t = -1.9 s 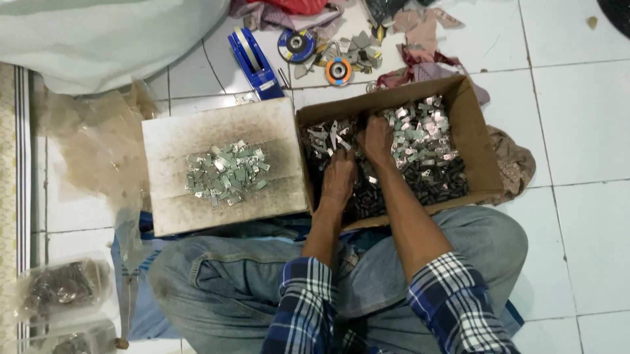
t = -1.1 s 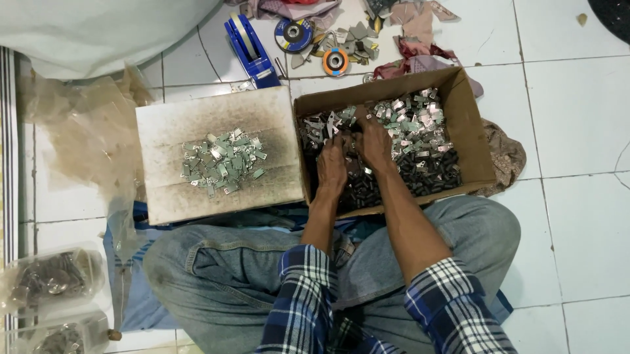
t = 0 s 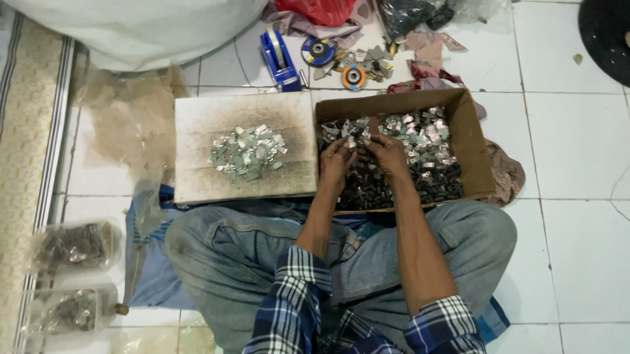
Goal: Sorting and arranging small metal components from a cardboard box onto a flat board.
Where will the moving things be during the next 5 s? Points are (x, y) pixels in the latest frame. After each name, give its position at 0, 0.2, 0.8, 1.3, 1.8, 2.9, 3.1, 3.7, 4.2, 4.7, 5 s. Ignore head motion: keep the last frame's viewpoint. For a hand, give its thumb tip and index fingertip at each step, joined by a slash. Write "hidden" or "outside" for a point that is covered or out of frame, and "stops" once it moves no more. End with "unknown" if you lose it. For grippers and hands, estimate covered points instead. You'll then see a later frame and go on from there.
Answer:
clear plastic bag: (147, 202) (147, 202) (147, 202) (147, 202) (147, 202) (136, 214) (132, 226) (211, 219) (251, 198) (255, 189) (210, 190)
bunch of small silver metal pieces: (357, 138) (357, 138) (264, 147) (252, 137) (253, 139) (256, 153) stops
left hand: (347, 144)/(346, 139) (347, 145)/(345, 139) (266, 158)/(258, 137) (269, 162)/(248, 146) (269, 162)/(244, 146) (145, 229)/(150, 223) (131, 247)/(152, 236) (141, 227)/(144, 225) (178, 209)/(176, 200) (188, 213)/(192, 210) (165, 219)/(159, 222)
right hand: (362, 140)/(365, 137) (362, 140)/(366, 136) (276, 150)/(268, 139) (270, 159)/(268, 136) (275, 156)/(277, 130) (166, 225)/(150, 218) (151, 223)/(146, 211) (272, 204)/(272, 200) (320, 192)/(322, 193) (323, 169)/(327, 170) (288, 178)/(289, 165)

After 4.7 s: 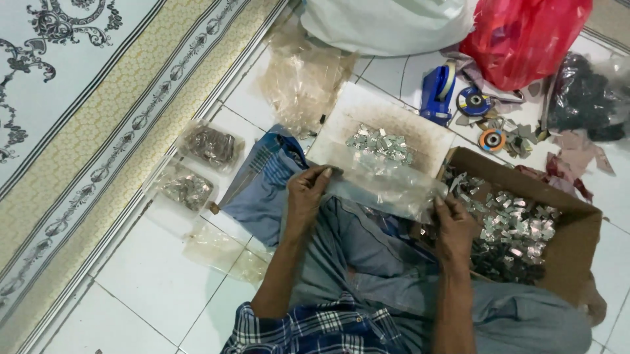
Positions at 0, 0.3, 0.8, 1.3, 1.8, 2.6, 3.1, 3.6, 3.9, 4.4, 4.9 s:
clear plastic bag: (381, 182) (359, 162) (377, 165) (383, 172) (368, 170) (341, 176) (335, 163) (342, 163) (337, 157) (344, 155) (373, 152)
bunch of small silver metal pieces: (380, 148) (380, 148) (380, 148) (380, 148) (380, 148) (380, 148) (380, 148) (380, 148) (380, 148) (392, 163) (391, 159)
left hand: (331, 169)/(331, 168) (318, 164)/(312, 163) (383, 191)/(383, 189) (367, 182)/(370, 184) (368, 182)/(368, 172) (334, 163)/(334, 158) (340, 179)/(337, 178) (350, 175)/(344, 175) (332, 170)/(332, 165) (329, 155)/(332, 147) (365, 137)/(365, 134)
right hand: (436, 200)/(436, 202) (415, 189)/(419, 179) (394, 199)/(397, 185) (403, 188)/(401, 180) (391, 183)/(389, 176) (349, 204)/(343, 185) (352, 195)/(348, 180) (371, 190)/(363, 168) (352, 190)/(350, 171) (381, 179)/(401, 159) (389, 172)/(394, 154)

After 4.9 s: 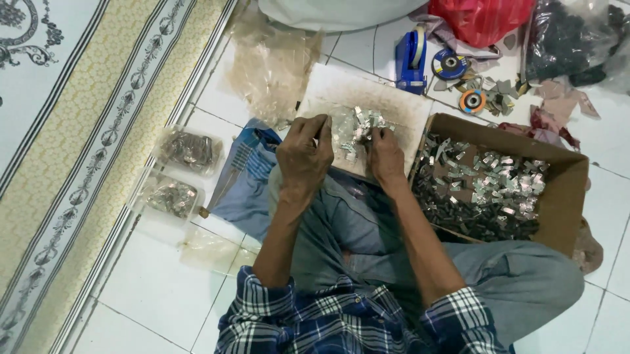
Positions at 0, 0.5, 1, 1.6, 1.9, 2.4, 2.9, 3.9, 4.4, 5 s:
clear plastic bag: (337, 133) (342, 128) (355, 131) (360, 138) (362, 145) (366, 147) (360, 144) (332, 129) (342, 132) (359, 139)
bunch of small silver metal pieces: (371, 135) (375, 134) (385, 140) (397, 138) (373, 136) (377, 137) (368, 135) (374, 120) (387, 124) (368, 128)
left hand: (327, 118)/(327, 115) (327, 120)/(330, 117) (344, 118)/(346, 121) (355, 118)/(357, 124) (365, 123)/(367, 128) (369, 124)/(373, 129) (359, 121)/(366, 127) (322, 110)/(325, 123) (332, 121)/(332, 124) (354, 124)/(357, 124)
right hand: (371, 149)/(373, 129) (376, 144)/(377, 132) (382, 142)/(385, 135) (397, 131)/(399, 122) (373, 138)/(376, 127) (384, 139)/(372, 126) (371, 130)/(365, 123) (372, 130)/(373, 112) (392, 123)/(387, 120) (371, 129)/(374, 118)

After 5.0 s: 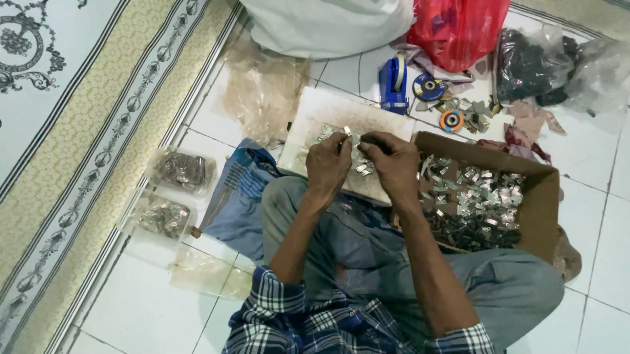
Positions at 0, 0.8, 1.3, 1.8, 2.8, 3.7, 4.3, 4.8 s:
clear plastic bag: (352, 155) (329, 148) (323, 153) (328, 149) (337, 154) (359, 150) (362, 157) (365, 156)
bunch of small silver metal pieces: (361, 146) (356, 154) (367, 150) (368, 147) (378, 154) (380, 151) (384, 145) (378, 151)
left hand: (348, 142)/(351, 142) (314, 135)/(319, 136) (309, 137)/(314, 140) (315, 140)/(319, 141) (325, 141)/(327, 142) (354, 138)/(353, 141) (361, 137)/(362, 139) (363, 139)/(364, 140)
right hand: (364, 147)/(366, 136) (373, 177)/(379, 161) (377, 167)/(366, 143) (374, 144)/(371, 145) (373, 147)/(382, 158) (389, 141)/(385, 144) (391, 137)/(389, 137) (372, 144)/(371, 145)

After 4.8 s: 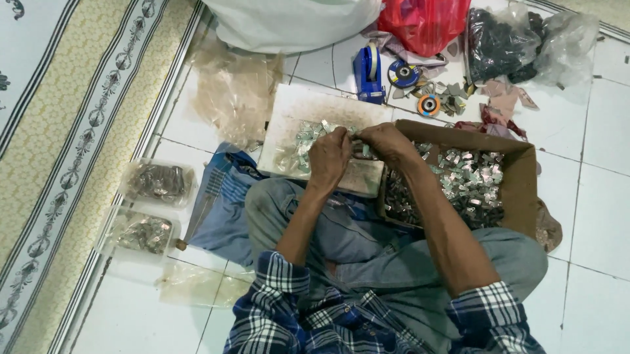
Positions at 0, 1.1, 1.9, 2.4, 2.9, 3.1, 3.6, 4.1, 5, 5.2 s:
clear plastic bag: (348, 151) (344, 149) (312, 142) (317, 142) (324, 146) (327, 144) (329, 146) (333, 148) (330, 144) (323, 140)
bunch of small silver metal pieces: (361, 146) (355, 134) (337, 131) (329, 137) (358, 137) (367, 141) (365, 145) (352, 149) (333, 141) (333, 141)
left hand: (344, 135)/(346, 135) (342, 132)/(345, 132) (292, 125)/(297, 127) (300, 128)/(302, 130) (309, 131)/(311, 132) (314, 131)/(316, 131) (316, 131)/(320, 130) (334, 135)/(339, 136) (320, 130)/(321, 127) (305, 123)/(308, 119)
right hand: (354, 139)/(354, 139) (363, 113)/(362, 118) (330, 136)/(343, 113) (330, 144)/(330, 127) (354, 139)/(356, 127) (364, 140)/(367, 131) (372, 138)/(369, 133) (364, 145)/(357, 142) (379, 129)/(367, 131) (360, 171)/(366, 156)

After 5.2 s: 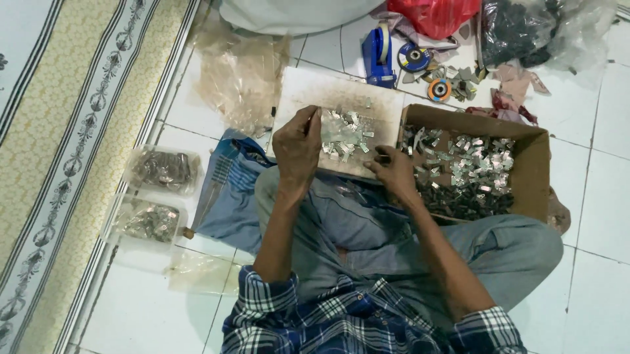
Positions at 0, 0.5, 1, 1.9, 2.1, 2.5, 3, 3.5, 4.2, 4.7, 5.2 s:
clear plastic bag: (335, 131) (322, 135) (321, 136) (337, 139) (338, 140) (337, 139) (351, 138) (344, 137) (335, 124) (327, 127) (319, 128)
bunch of small silver metal pieces: (345, 136) (345, 136) (344, 125) (362, 134) (376, 133) (376, 127) (386, 132) (367, 139) (349, 141) (356, 128) (337, 122)
left hand: (316, 112)/(319, 108) (303, 120)/(307, 118) (303, 118)/(307, 125) (325, 125)/(326, 125) (327, 125)/(327, 125) (322, 123)/(324, 123) (339, 118)/(340, 116) (352, 127)/(352, 124) (322, 100)/(323, 97) (311, 111)/(313, 108) (301, 112)/(304, 109)
right hand: (368, 162)/(374, 147) (365, 121)/(368, 109) (339, 150)/(336, 115) (356, 137)/(353, 127) (363, 131)/(366, 123) (378, 122)/(374, 118) (396, 126)/(384, 122) (388, 115)/(367, 129) (377, 147)/(380, 138) (357, 128)/(364, 115) (336, 115)/(344, 109)

